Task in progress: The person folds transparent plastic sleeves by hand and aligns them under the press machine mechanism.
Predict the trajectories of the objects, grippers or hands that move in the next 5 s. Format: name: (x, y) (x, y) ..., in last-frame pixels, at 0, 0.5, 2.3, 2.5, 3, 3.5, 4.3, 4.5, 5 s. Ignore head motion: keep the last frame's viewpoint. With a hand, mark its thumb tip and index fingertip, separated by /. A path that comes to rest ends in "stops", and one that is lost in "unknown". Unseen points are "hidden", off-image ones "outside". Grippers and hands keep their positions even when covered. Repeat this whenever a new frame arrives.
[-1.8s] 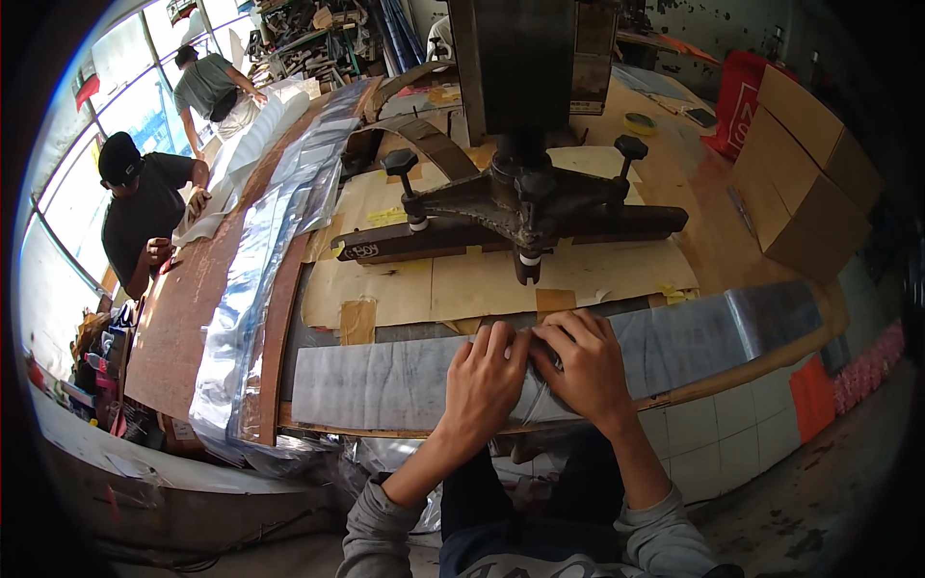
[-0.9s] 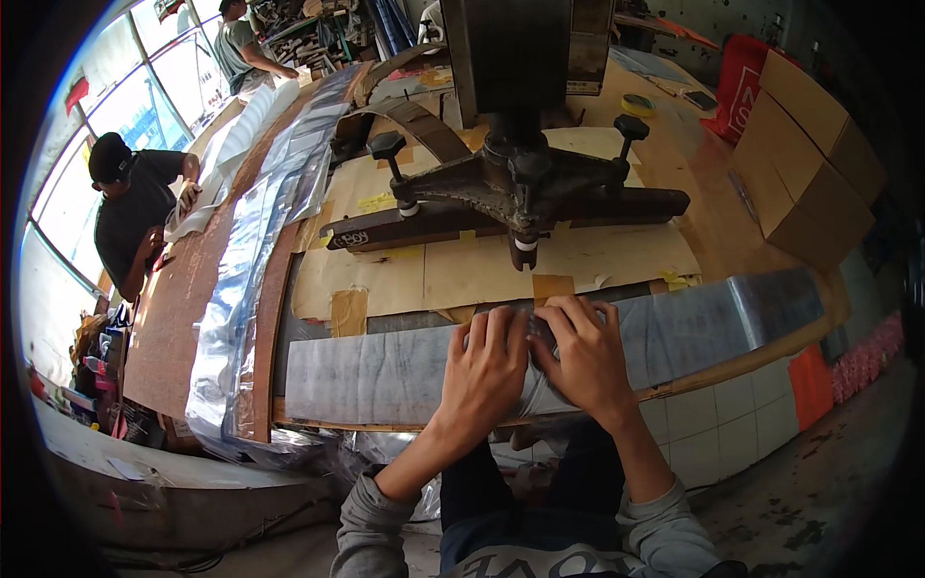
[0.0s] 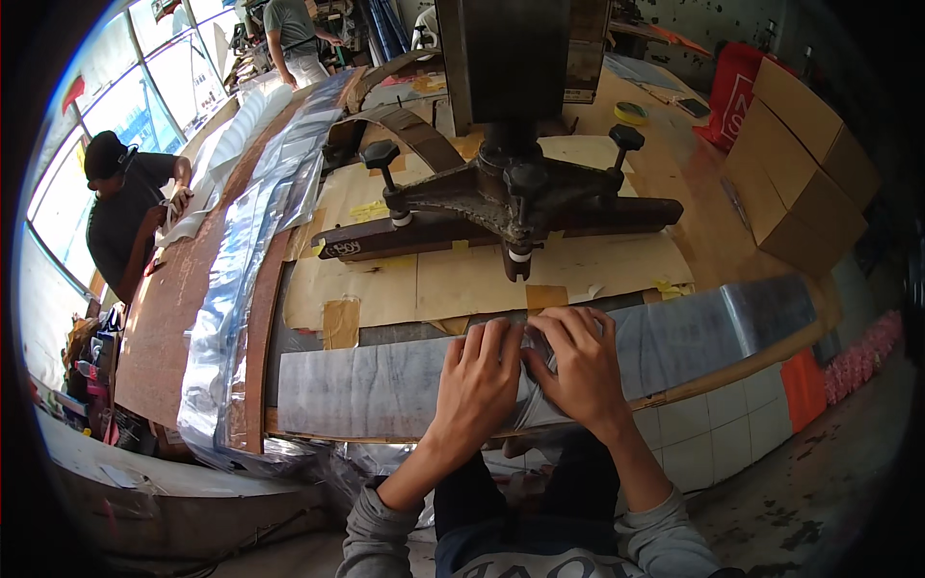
transparent plastic sleeve: (529, 381) (529, 389) (546, 408) (623, 415) (624, 447) (579, 371) (535, 369) (531, 366) (526, 365)
left hand: (509, 361)/(515, 328) (519, 356)/(537, 312) (668, 480)/(653, 464) (744, 483)/(756, 463) (578, 440)/(586, 390) (571, 452)/(586, 438) (496, 359)/(494, 330) (486, 341)/(485, 318) (487, 335)/(483, 309)
right hand: (527, 353)/(534, 330) (534, 347)/(541, 330) (570, 430)/(553, 401) (710, 426)/(705, 420) (710, 455)/(701, 432) (613, 324)/(618, 324) (556, 284)/(558, 289) (553, 283)/(555, 288) (552, 279)/(552, 283)

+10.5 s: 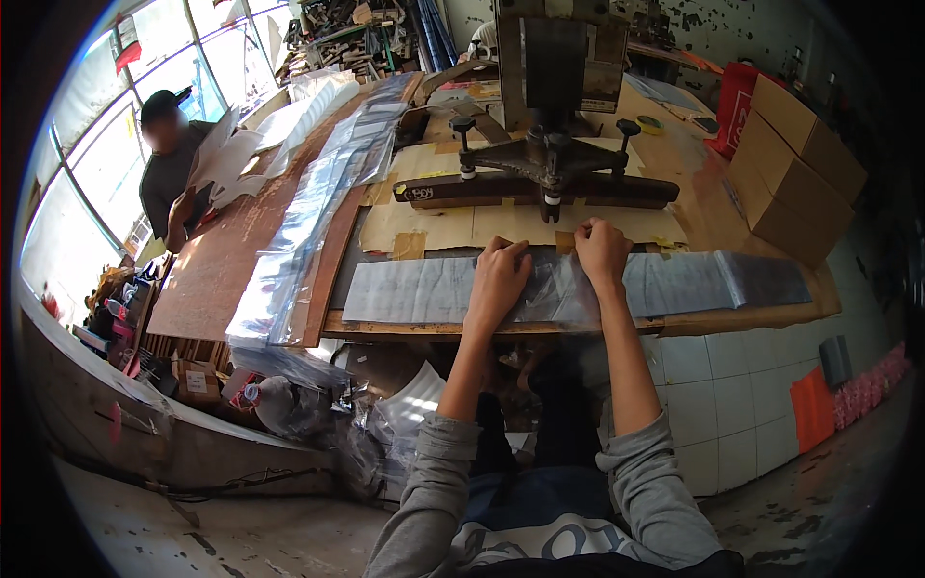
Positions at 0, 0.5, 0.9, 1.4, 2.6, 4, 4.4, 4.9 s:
transparent plastic sleeve: (559, 293) (560, 294) (561, 289) (566, 288) (608, 286) (579, 207) (575, 219) (576, 228)
left hand: (525, 258)/(524, 242) (525, 259)/(524, 243) (522, 252)/(521, 241) (521, 241)/(518, 230) (552, 228)/(556, 197) (519, 122)/(512, 98) (500, 128)/(512, 128) (517, 165)/(505, 143)
right hand: (579, 229)/(582, 230) (579, 231)/(582, 232) (575, 225)/(578, 225) (577, 223)/(571, 222) (667, 236)/(675, 197) (616, 120)/(626, 83) (619, 132)/(610, 125) (606, 153)/(619, 121)

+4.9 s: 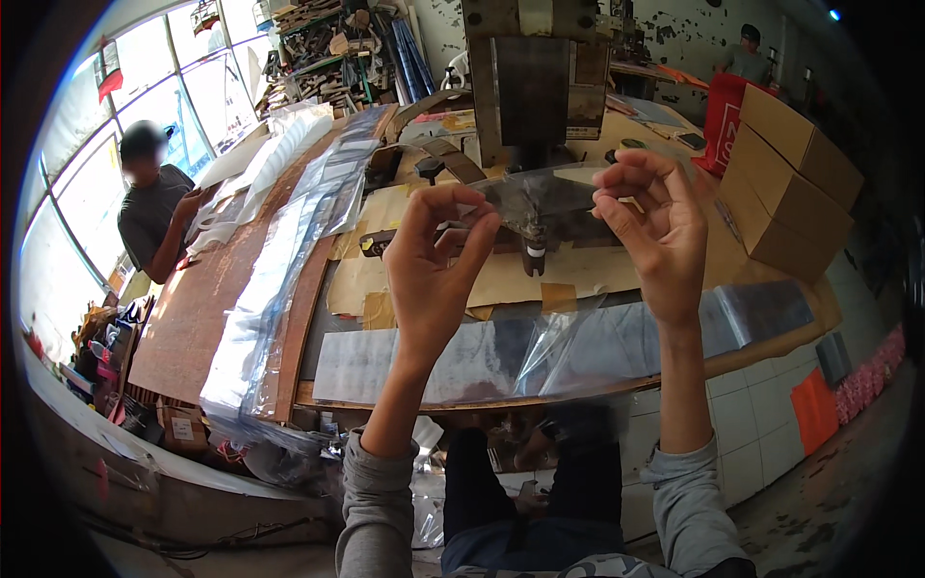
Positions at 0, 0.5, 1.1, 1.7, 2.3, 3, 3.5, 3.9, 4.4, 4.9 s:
transparent plastic sleeve: (567, 296) (563, 311) (568, 314) (551, 351) stops
left hand: (493, 221)/(477, 196) (504, 240)/(474, 198) (507, 245)/(488, 217) (497, 300)/(497, 293) (510, 300)/(507, 280) (508, 300)/(502, 267) (509, 297)/(500, 268) (509, 296)/(498, 269) (509, 295)/(500, 266) (515, 307)/(501, 273)
right hand: (601, 201)/(616, 159) (605, 218)/(607, 209) (607, 231)/(613, 214) (562, 289)/(562, 285) (566, 269)/(564, 264) (580, 290)/(562, 264) stops

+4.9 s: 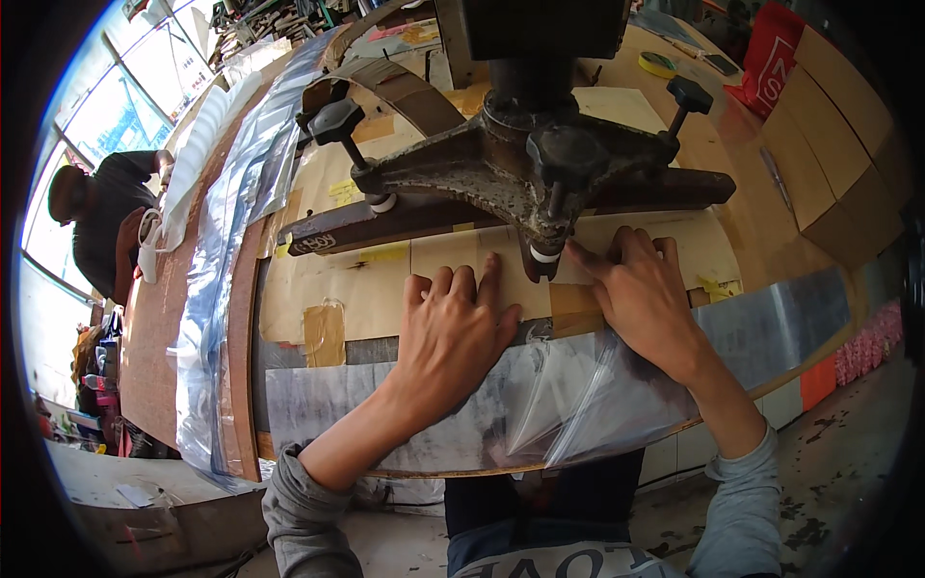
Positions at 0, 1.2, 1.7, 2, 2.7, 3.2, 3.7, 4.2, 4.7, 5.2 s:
left hand: (510, 312)/(488, 259) (509, 302)/(492, 251) (501, 291)/(487, 244) (509, 319)/(504, 269) (514, 330)/(514, 272) (518, 325)/(513, 268) (521, 324)/(517, 269) (519, 314)/(513, 263) stops
right hand: (598, 277)/(575, 244) (600, 278)/(579, 237) (586, 281)/(575, 257) (574, 318)/(580, 276) (572, 307)/(576, 262) (575, 286)/(577, 244) (554, 337)/(568, 267) (556, 321)/(568, 254) (563, 319)/(571, 254) unknown

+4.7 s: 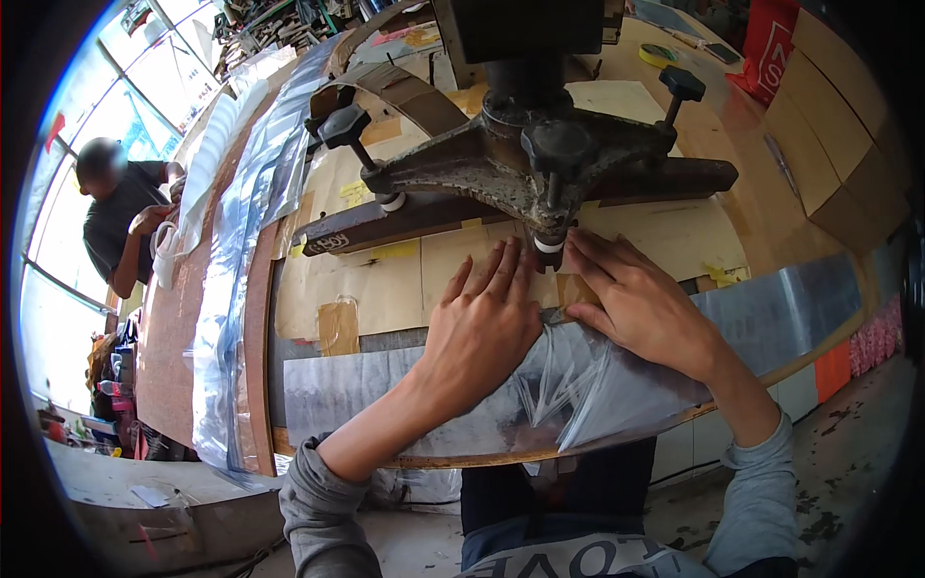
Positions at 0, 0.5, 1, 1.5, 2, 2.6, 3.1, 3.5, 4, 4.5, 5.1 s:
transparent plastic sleeve: (575, 368) (580, 369) (582, 368) (582, 364) (589, 382) (588, 384) (590, 379) (601, 373) (590, 389) (550, 468) (610, 435)
left hand: (531, 304)/(524, 257) (527, 304)/(524, 254) (530, 302)/(525, 253) (529, 305)/(521, 262) (537, 341)/(525, 335) (536, 345)/(523, 340) (538, 344)/(522, 340) (551, 352)/(517, 360) (438, 237)/(429, 275) (379, 211)/(388, 253) (533, 482)/(541, 464)

